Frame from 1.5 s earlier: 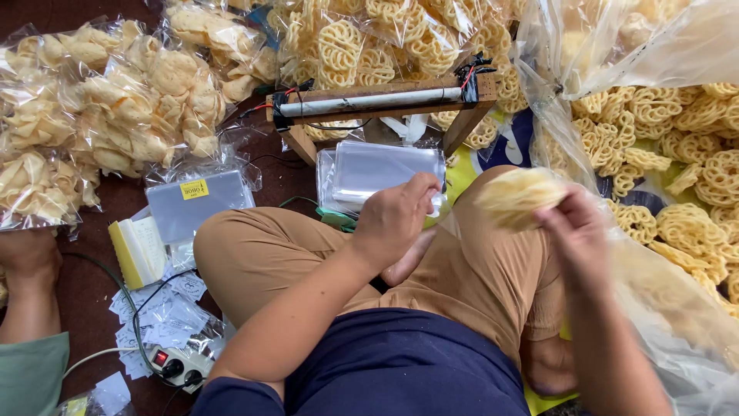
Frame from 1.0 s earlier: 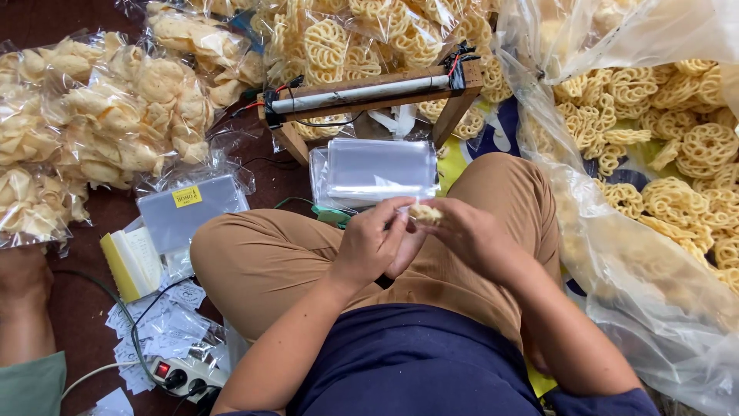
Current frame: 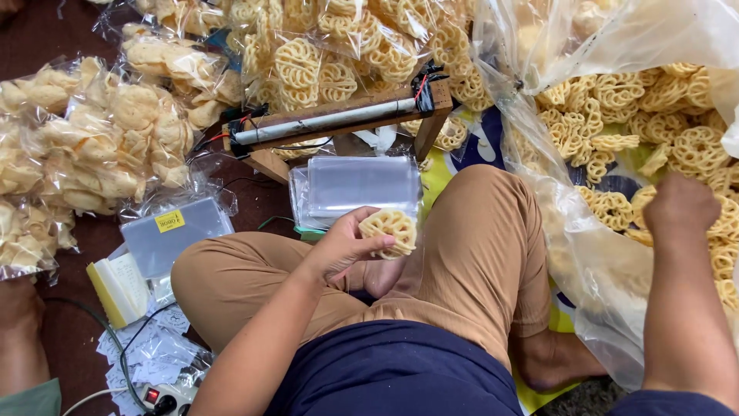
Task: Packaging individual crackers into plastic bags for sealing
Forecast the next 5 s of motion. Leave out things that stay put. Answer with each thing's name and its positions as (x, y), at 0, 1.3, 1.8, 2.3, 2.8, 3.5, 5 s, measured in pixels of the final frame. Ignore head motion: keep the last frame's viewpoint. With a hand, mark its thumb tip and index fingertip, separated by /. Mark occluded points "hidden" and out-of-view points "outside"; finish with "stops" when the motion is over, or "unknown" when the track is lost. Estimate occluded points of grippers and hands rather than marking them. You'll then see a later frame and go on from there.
small clear plastic bag: (390, 232) (405, 243) (399, 247) (418, 211) (375, 235) (342, 236) (363, 177)
round lattice crackers: (388, 232) (395, 252) (395, 263) (410, 214) (364, 245) hidden (358, 201)
round lattice crackers: hidden hidden hidden (500, 140) (379, 226) (340, 240) (363, 167)
left hand: (393, 243)/(390, 216) (409, 271)/(406, 238) (411, 248)/(405, 216) (430, 234)/(414, 185) (391, 261)/(373, 216) (358, 266)/(328, 199) (330, 145)/(333, 149)
right hand: (663, 211)/(655, 192) (423, 230)/(426, 220) (607, 137)/(579, 123) (512, 155)/(526, 128) (405, 218)/(395, 217) (382, 228)/(381, 224) (400, 121)/(400, 129)

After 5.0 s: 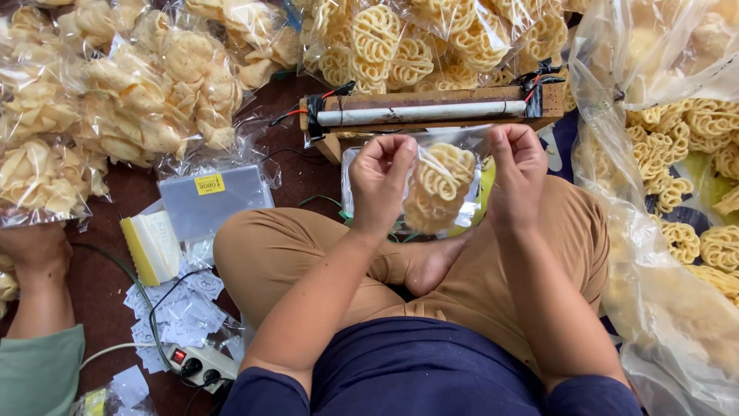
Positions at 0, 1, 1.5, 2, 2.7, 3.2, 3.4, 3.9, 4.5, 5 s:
small clear plastic bag: (442, 183) (439, 178) (436, 280) hidden hidden hidden hidden hidden hidden hidden
small clear plastic bag: hidden hidden hidden hidden hidden (495, 245) (481, 274) (428, 231) (425, 233) (467, 260)
round lattice crackers: (432, 208) (432, 206) (447, 304) hidden hidden hidden hidden hidden hidden hidden
round lattice crackers: (445, 172) (441, 163) (423, 254) hidden hidden hidden hidden hidden hidden hidden
round lattice crackers: hidden hidden hidden hidden hidden hidden hidden hidden outside (623, 215)
left hand: (414, 143)/(414, 147) (405, 132)/(404, 139) (333, 200)/(344, 195) (399, 196)/(399, 191) (398, 200)/(397, 190) (456, 237)/(453, 246) (476, 243)/(472, 246) (380, 210)/(384, 198) (399, 218)/(404, 209) (457, 240)/(458, 231)
right hand: (496, 128)/(493, 136) (486, 122)/(491, 126) (438, 298)/(423, 260) (418, 198)/(410, 197) (413, 202)/(410, 199) (442, 261)/(461, 258) (514, 249)/(517, 244) outside outside (644, 254)/(664, 216)

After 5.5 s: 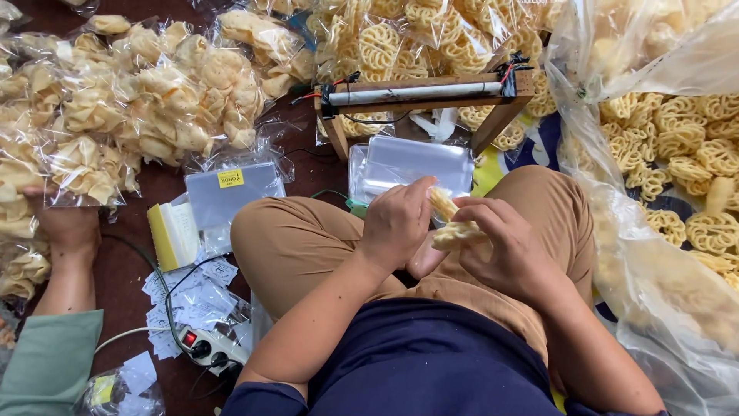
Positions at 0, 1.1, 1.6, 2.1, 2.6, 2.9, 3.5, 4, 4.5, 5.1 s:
small clear plastic bag: (434, 199) (419, 171) (466, 209) (484, 250) (465, 223) (480, 214) (439, 210) (419, 181) (421, 184) (433, 158)
round lattice crackers: (453, 222) (427, 172) (465, 205) (482, 254) (463, 223) (471, 216) (425, 233) hidden hidden (422, 183)
round lattice crackers: hidden hidden hidden hidden hidden (584, 140) (442, 198) (419, 181) (420, 185) (436, 147)
left hand: (429, 195)/(432, 181) (444, 222)/(459, 197) (466, 239)/(452, 183) (485, 288)/(489, 241) (478, 211)/(475, 192) (489, 226)/(491, 196) (454, 223)/(449, 199) (384, 185)/(381, 180) (390, 168)/(389, 164) (407, 128)/(408, 129)
right hand: (465, 246)/(454, 220) (454, 208)/(458, 210) (492, 200)/(488, 205) (513, 225)/(519, 226) (665, 213)/(662, 198) (593, 152)/(623, 128) (451, 173)/(458, 172) (454, 186)/(453, 187) (466, 160)/(463, 157) (477, 113)/(474, 119)

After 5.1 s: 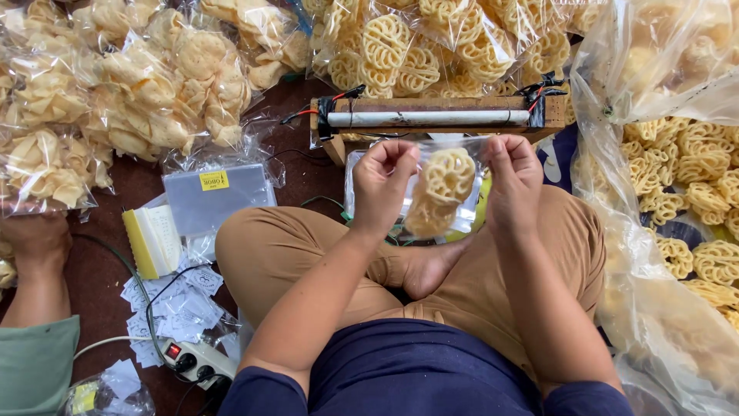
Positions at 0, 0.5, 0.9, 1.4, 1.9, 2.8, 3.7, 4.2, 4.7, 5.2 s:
small clear plastic bag: (443, 187) (441, 182) (441, 180) (449, 191) (410, 282) hidden hidden hidden hidden hidden
small clear plastic bag: hidden hidden hidden hidden hidden hidden (432, 225) (479, 216) (443, 222) (430, 234)
round lattice crackers: (430, 215) (433, 210) (433, 208) (431, 254) (429, 315) hidden hidden hidden hidden hidden
round lattice crackers: (447, 176) (444, 167) (444, 167) (451, 188) (397, 262) hidden hidden hidden hidden hidden
round lattice crackers: hidden hidden hidden hidden hidden hidden hidden (633, 182) (496, 265) (437, 239)
left hand: (416, 153)/(417, 153) (410, 137)/(407, 143) (411, 135)/(407, 144) (432, 185)/(429, 187) (330, 225)/(341, 216) (404, 199)/(397, 207) (422, 201)/(412, 180) (472, 203)/(471, 197) (466, 252)/(480, 231) (440, 248)/(448, 226)
right hand: (497, 140)/(492, 146) (487, 129)/(490, 136) (489, 129)/(492, 136) (511, 180)/(502, 158) (421, 310)/(401, 265) (422, 206)/(427, 207) (682, 210)/(681, 165) (645, 193)/(644, 195) (495, 275)/(499, 253) (459, 268)/(472, 251)

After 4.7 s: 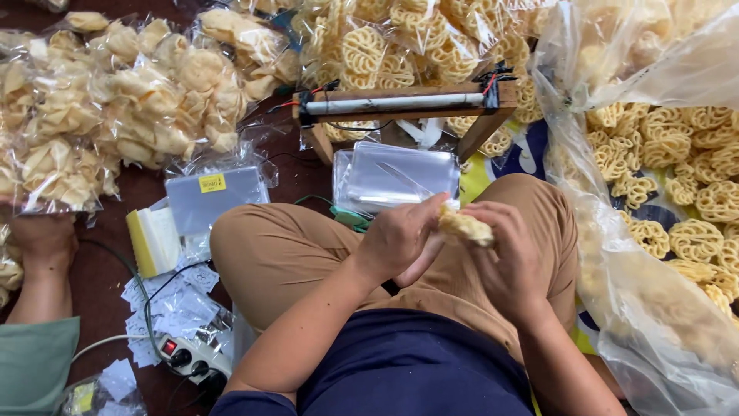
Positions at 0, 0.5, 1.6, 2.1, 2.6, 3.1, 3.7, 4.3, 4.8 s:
small clear plastic bag: (416, 192) (406, 206) (461, 267) (446, 230) (455, 218) (436, 231) (416, 210) (404, 198) (413, 163)
round lattice crackers: (464, 226) (413, 211) (457, 272) (446, 230) (452, 217) (421, 246) hidden hidden (401, 187)
round lattice crackers: hidden hidden hidden hidden (530, 156) (440, 223) (418, 210) (404, 198) (416, 155)
left hand: (438, 218)/(449, 197) (416, 220)/(421, 198) (466, 290)/(471, 261) (454, 231)/(452, 202) (460, 243)/(459, 195) (444, 267)/(434, 221) (395, 236)/(392, 210) (374, 184)/(376, 175) (389, 137)/(388, 138)
right hand: (464, 236)/(466, 214) (434, 238)/(444, 219) (500, 237)/(496, 240) (673, 171)/(660, 138) (553, 169)/(567, 147) (457, 217)/(462, 215) (452, 231)/(449, 227) (455, 178)/(439, 172) (457, 121)/(455, 128)

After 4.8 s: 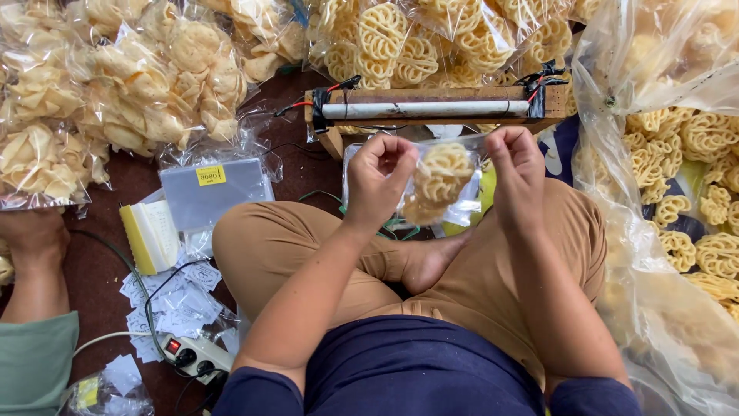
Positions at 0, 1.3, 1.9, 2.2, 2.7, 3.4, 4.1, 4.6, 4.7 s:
small clear plastic bag: hidden hidden hidden hidden hidden (406, 192) (453, 254) (448, 237) (450, 225)
round lattice crackers: (425, 206) hidden (445, 233) hidden hidden hidden hidden hidden hidden
left hand: (415, 151)/(414, 151) (425, 173)/(420, 175) (335, 214)/(343, 200) (401, 189)/(408, 186) (394, 206)/(396, 196) (395, 192)/(400, 186) (439, 225)/(434, 186) (411, 218)/(417, 213) (412, 214)/(419, 216)
right hand: (492, 135)/(490, 141) (490, 167)/(480, 177) (464, 239)/(458, 168) (406, 203)/(404, 189) (420, 207)/(417, 196) (418, 187)/(423, 186) (600, 220)/(597, 209) (732, 214)/outside (726, 216)/outside

